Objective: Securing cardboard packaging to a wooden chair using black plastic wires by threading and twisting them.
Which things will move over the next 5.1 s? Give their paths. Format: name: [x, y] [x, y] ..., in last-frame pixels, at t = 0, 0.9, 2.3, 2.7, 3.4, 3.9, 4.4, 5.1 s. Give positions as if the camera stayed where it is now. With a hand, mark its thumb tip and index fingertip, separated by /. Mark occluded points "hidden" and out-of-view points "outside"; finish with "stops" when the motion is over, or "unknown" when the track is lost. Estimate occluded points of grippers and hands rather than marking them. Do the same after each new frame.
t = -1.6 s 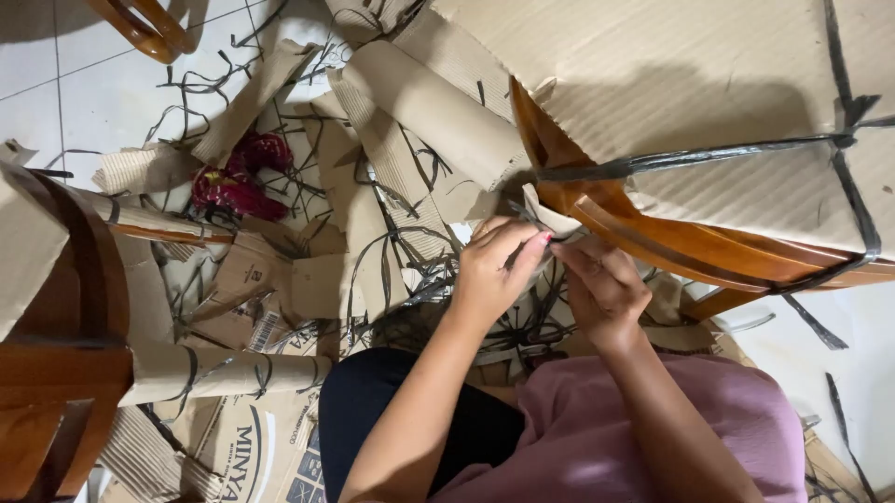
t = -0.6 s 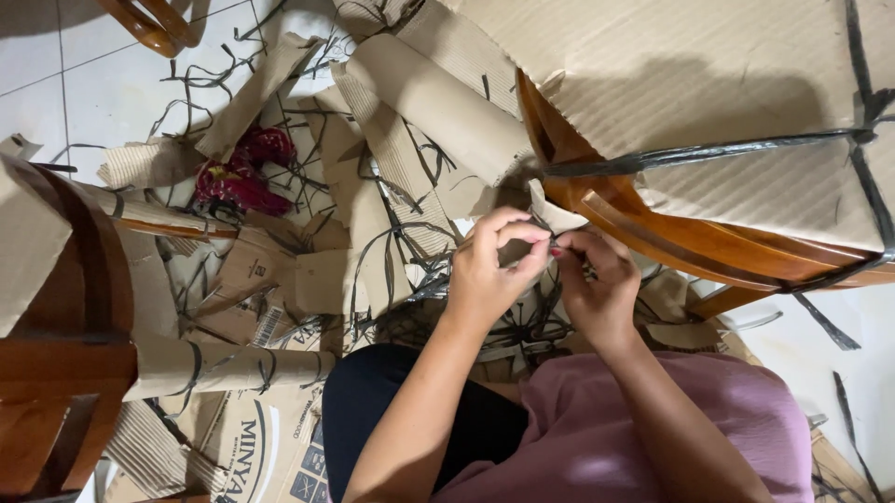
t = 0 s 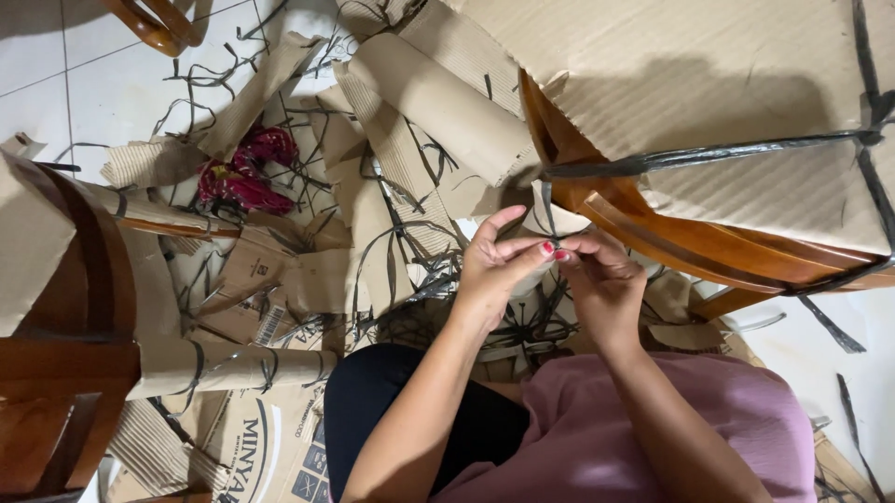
black plastic string: [552, 238] [548, 239] [539, 271] [554, 264] [551, 271] [552, 250] [542, 241] [542, 244]
left hand: [550, 250]/[521, 211] [500, 231]/[476, 228] [524, 317]/[535, 296] [533, 285]/[539, 288] [525, 287]/[522, 290] [508, 312]/[500, 308] [455, 226]/[462, 249] [505, 249]/[508, 249]
right hand: [555, 247]/[557, 244] [591, 256]/[602, 237] [546, 309]/[546, 307] [599, 297]/[595, 301] [580, 302]/[578, 321] [646, 283]/[643, 286] [583, 231]/[581, 241] [577, 246]/[580, 264]

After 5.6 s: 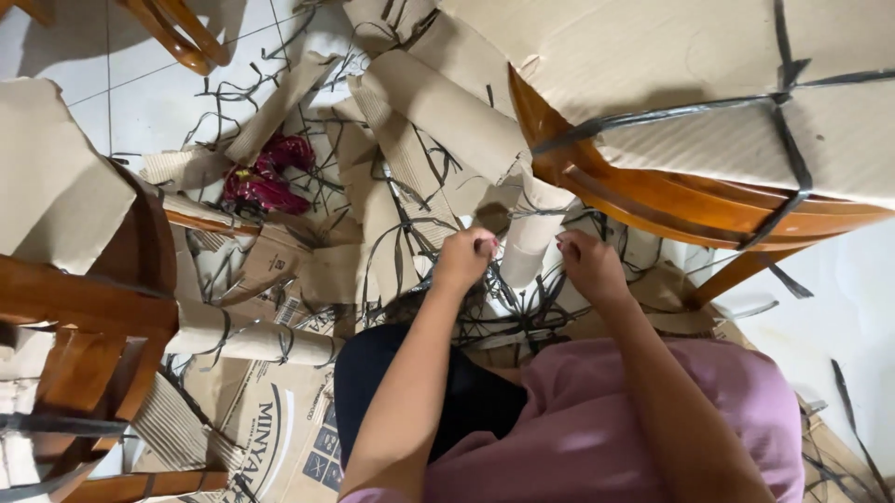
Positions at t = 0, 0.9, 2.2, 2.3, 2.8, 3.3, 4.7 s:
left hand: [490, 243]/[496, 239] [524, 265]/[527, 272] [493, 255]/[500, 261] [493, 248]/[499, 254] [490, 230]/[492, 238] [491, 243]/[496, 249] [524, 258]/[523, 253]
right hand: [564, 246]/[559, 238] [523, 276]/[524, 266] [526, 260]/[531, 260] [520, 260]/[526, 267] [523, 268]/[530, 272] [529, 250]/[537, 253] [529, 260]/[520, 255]

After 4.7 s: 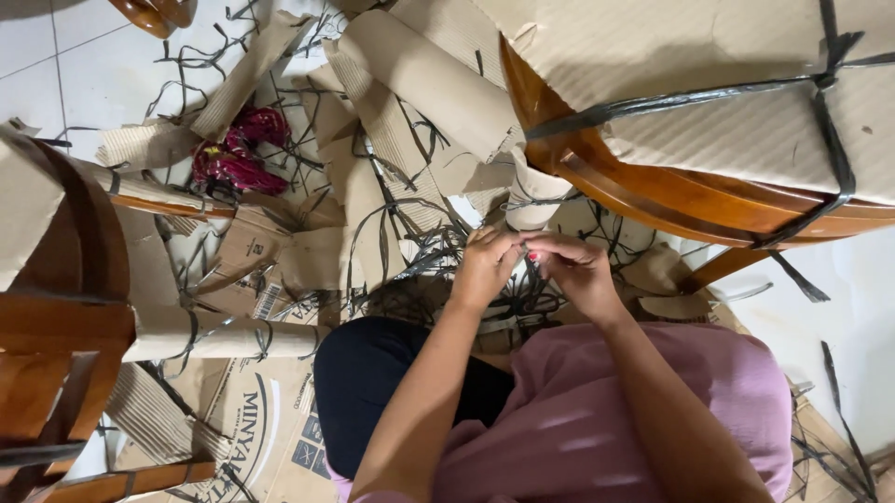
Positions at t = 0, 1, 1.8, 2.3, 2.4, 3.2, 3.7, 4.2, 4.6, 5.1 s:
black plastic string: [523, 245] [521, 249] [515, 240] [528, 241] [527, 247] [538, 289] [542, 267] [547, 247] [539, 239] [522, 243]
left hand: [524, 246]/[523, 241] [519, 255]/[500, 235] [497, 243]/[469, 232] [486, 246]/[471, 240] [492, 267]/[479, 259] [520, 282]/[530, 279] [535, 262]/[534, 254] [502, 247]/[503, 245] [479, 243]/[476, 235] [477, 241]/[474, 218]
right hand: [531, 252]/[522, 247] [532, 247]/[524, 245] [536, 242]/[537, 250] [562, 261]/[571, 245] [562, 277]/[563, 263] [533, 282]/[539, 281] [552, 264]/[543, 277] [613, 253]/[601, 249] [630, 247]/[628, 246] [571, 234]/[566, 229]

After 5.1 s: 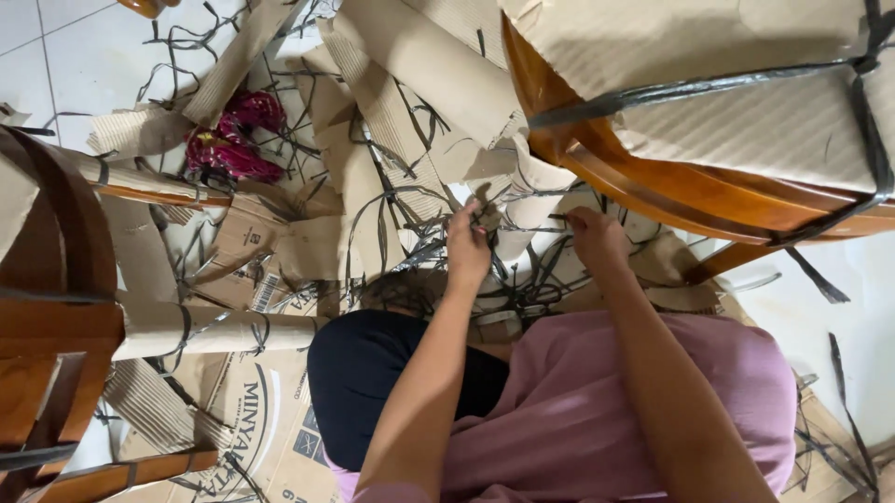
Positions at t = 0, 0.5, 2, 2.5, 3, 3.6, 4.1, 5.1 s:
black plastic string: [524, 229] [528, 230] [530, 207] stops
black plastic string: hidden hidden [526, 258] [525, 265] [519, 258] [504, 237] [514, 256] [519, 234]
left hand: [479, 227]/[476, 203] [484, 223]/[490, 228] [511, 258]/[514, 259] [524, 248]/[530, 249] [520, 255]/[529, 247] [508, 227]/[497, 231] [512, 252]/[517, 257] [483, 227]/[495, 224]
right hand: [575, 220]/[569, 215] [559, 229]/[552, 214] [541, 253]/[547, 253] [528, 275]/[538, 285] [520, 259]/[522, 258] [520, 245]/[506, 243] [517, 248]/[516, 242] [544, 238]/[541, 238]

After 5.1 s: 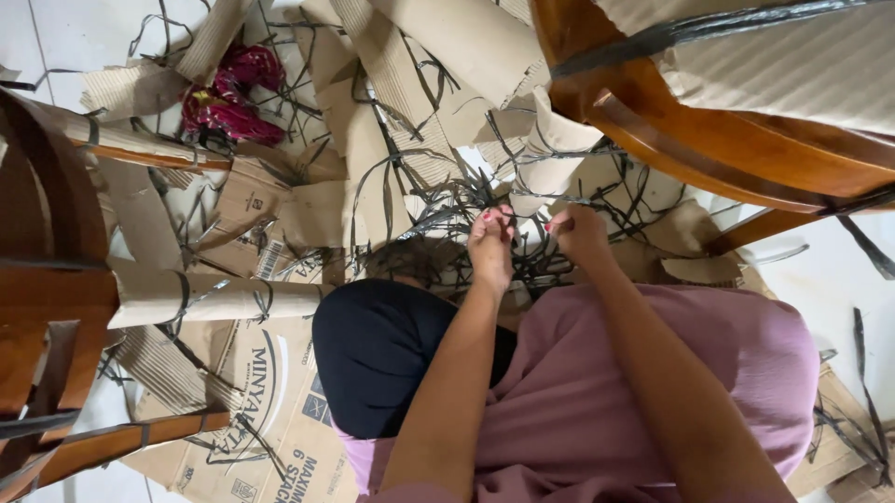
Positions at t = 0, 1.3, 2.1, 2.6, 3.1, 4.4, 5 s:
left hand: [489, 213]/[502, 209] [527, 220]/[520, 219] [524, 232]/[521, 224] [529, 225]/[522, 221] [532, 221]/[527, 226] [531, 219]/[527, 227] [530, 218]/[519, 223]
right hand: [554, 223]/[550, 223] [537, 227]/[536, 222] [522, 235]/[520, 234] [523, 237]/[531, 229] [527, 243]/[534, 232] [546, 228]/[543, 225] [530, 236]/[539, 230]

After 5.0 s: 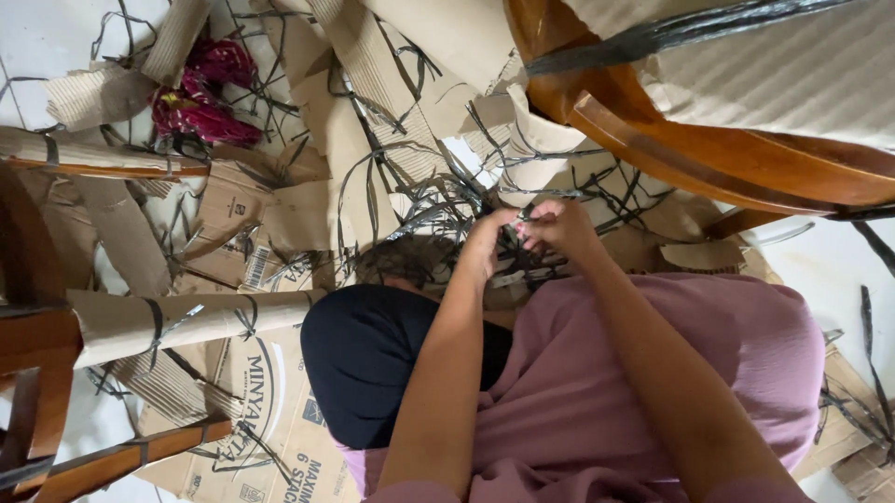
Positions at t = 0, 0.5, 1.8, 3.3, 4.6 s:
black plastic string: [520, 219] [519, 217] [520, 217] [522, 213] [540, 214]
left hand: [518, 210]/[509, 214] [519, 216]/[514, 216] [515, 219]/[513, 221] [496, 214]/[497, 217] [533, 218]/[533, 226]
right hand: [518, 230]/[527, 223] [518, 220]/[519, 212] [526, 216]/[531, 208] [550, 204]/[556, 209] [543, 215]/[548, 213]

